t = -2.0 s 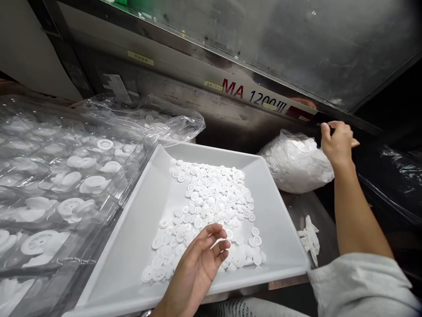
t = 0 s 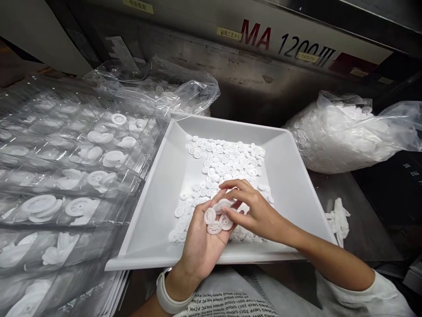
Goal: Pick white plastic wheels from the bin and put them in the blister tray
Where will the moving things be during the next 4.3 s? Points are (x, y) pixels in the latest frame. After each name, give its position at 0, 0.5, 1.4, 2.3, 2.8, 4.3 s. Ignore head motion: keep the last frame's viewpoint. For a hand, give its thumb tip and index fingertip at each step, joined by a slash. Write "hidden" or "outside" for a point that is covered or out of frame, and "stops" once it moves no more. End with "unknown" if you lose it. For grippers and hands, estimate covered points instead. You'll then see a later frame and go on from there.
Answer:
handful of white plastic wheels: (218, 217) (221, 215) (218, 212) (219, 211) (218, 211) (213, 209)
left hand: (215, 200)/(223, 187) (214, 201)/(225, 188) (211, 201)/(219, 185) (211, 200)/(221, 184) (210, 201)/(220, 185) (209, 210)/(208, 183)
right hand: (224, 213)/(217, 207) (231, 196)/(227, 201) (232, 196)/(235, 199) (239, 201)/(233, 195) (239, 213)/(234, 208) (225, 211)/(234, 216)

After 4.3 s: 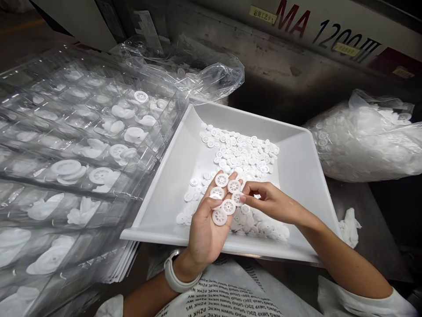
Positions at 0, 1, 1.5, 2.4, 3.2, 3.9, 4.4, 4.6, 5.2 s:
handful of white plastic wheels: (226, 196) (224, 198) (225, 196) (227, 196) (233, 199) stops
left hand: (223, 196)/(222, 171) (218, 192)/(224, 173) (218, 192)/(222, 173) (221, 193)/(226, 173) (229, 204)/(234, 176) (224, 189)/(241, 175) (226, 192)/(242, 174) (229, 194)/(242, 175) (226, 195)/(237, 176)
right hand: (238, 200)/(245, 206) (238, 213)/(231, 211) (264, 174)/(260, 174) (252, 190)/(247, 185) (241, 208)/(235, 201) (242, 211)/(235, 210) (239, 211)/(235, 210) (239, 213)/(235, 210) (240, 224)/(234, 224)

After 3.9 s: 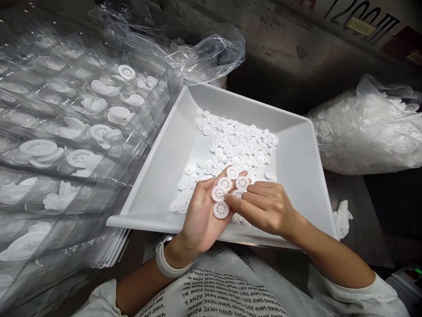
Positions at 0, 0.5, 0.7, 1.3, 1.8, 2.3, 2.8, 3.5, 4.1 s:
handful of white plastic wheels: (228, 190) (228, 190) (228, 191) (228, 190) (224, 186) (224, 186) (224, 185) (222, 186) (219, 184)
left hand: (217, 177)/(236, 164) (220, 180)/(237, 163) (222, 182)/(237, 163) (219, 183)/(232, 164) (214, 182)/(225, 161) (221, 190)/(225, 159) (215, 181)/(222, 161) (214, 182)/(222, 160) (215, 181)/(219, 162)
right hand: (235, 200)/(228, 199) (232, 200)/(229, 199) (232, 202)/(229, 199) (233, 213)/(226, 213) (232, 208)/(242, 220) (233, 208)/(243, 220) (239, 209)/(230, 209) (241, 200)/(234, 195) (361, 118)/(363, 98)

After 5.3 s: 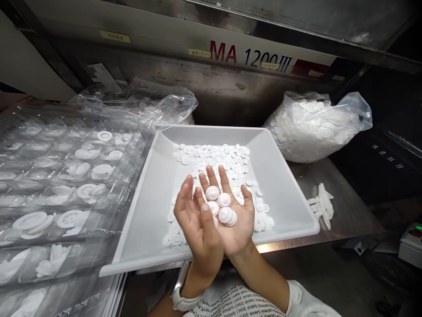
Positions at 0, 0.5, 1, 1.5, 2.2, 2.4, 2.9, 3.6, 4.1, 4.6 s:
handful of white plastic wheels: (220, 206) (220, 207) (222, 210) (226, 216) (204, 220) (157, 270) (54, 132) (118, 123) (118, 125) (127, 132)
left hand: (208, 203)/(189, 183) (207, 203)/(194, 189) (197, 201)/(195, 189) (209, 201)/(209, 190) (208, 198)/(211, 210) (176, 243)/(180, 269) (92, 127)/(90, 132) (133, 126)/(130, 124) (130, 126)/(128, 123) (132, 135)/(129, 132)
right hand: (243, 184)/(222, 166) (244, 184)/(226, 168) (243, 185)/(233, 187) (244, 190)/(238, 208) (254, 203)/(248, 222) (238, 208)/(240, 222) (224, 217)/(230, 231) (224, 213)/(229, 225) (221, 214)/(227, 227) (220, 216)/(225, 228)

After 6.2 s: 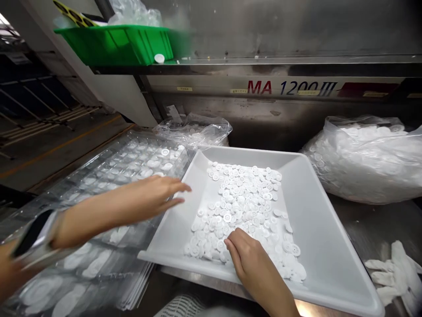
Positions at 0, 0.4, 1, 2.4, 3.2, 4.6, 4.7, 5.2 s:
right hand: (229, 242)/(231, 257) (276, 247)/(258, 243) (262, 265)/(261, 263) (239, 222)/(223, 216) (243, 215)/(230, 203) (238, 239)/(237, 228) (239, 239)/(238, 229) (243, 235)/(233, 236)

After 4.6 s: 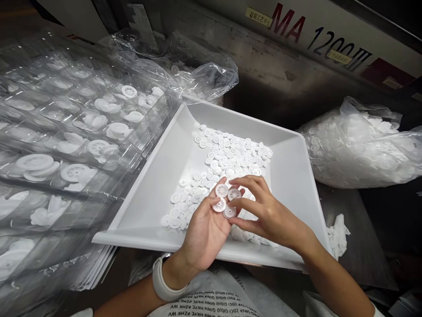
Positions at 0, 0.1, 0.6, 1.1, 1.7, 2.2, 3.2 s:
bunch of four white plastic wheels: (226, 200) (226, 200) (221, 197) (217, 200) (217, 201) stops
left hand: (222, 194)/(223, 177) (221, 195)/(222, 177) (214, 194)/(217, 177) (211, 194)/(218, 176) (214, 198)/(213, 177) (219, 202)/(215, 179) (221, 201)/(215, 178)
right hand: (233, 221)/(232, 209) (233, 220)/(232, 210) (238, 216)/(228, 218) (235, 218)/(230, 222) (234, 227)/(227, 229) (260, 176)/(254, 174) (235, 208)/(228, 188)

